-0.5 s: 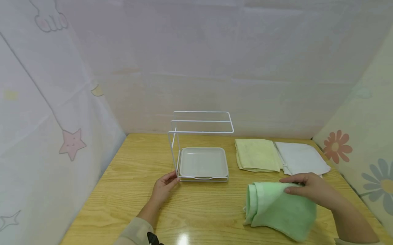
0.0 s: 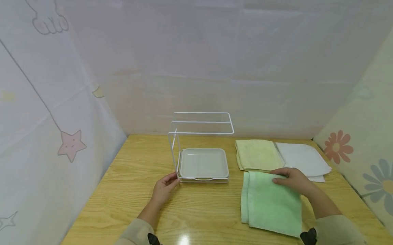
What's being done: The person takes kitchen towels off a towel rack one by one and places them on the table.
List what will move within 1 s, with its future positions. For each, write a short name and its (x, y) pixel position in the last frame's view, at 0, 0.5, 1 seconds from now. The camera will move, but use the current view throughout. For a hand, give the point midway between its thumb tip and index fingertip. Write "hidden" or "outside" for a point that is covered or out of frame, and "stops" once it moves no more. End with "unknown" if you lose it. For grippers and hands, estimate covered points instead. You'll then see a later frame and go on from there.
light green towel: (272, 203) (268, 195) (267, 194)

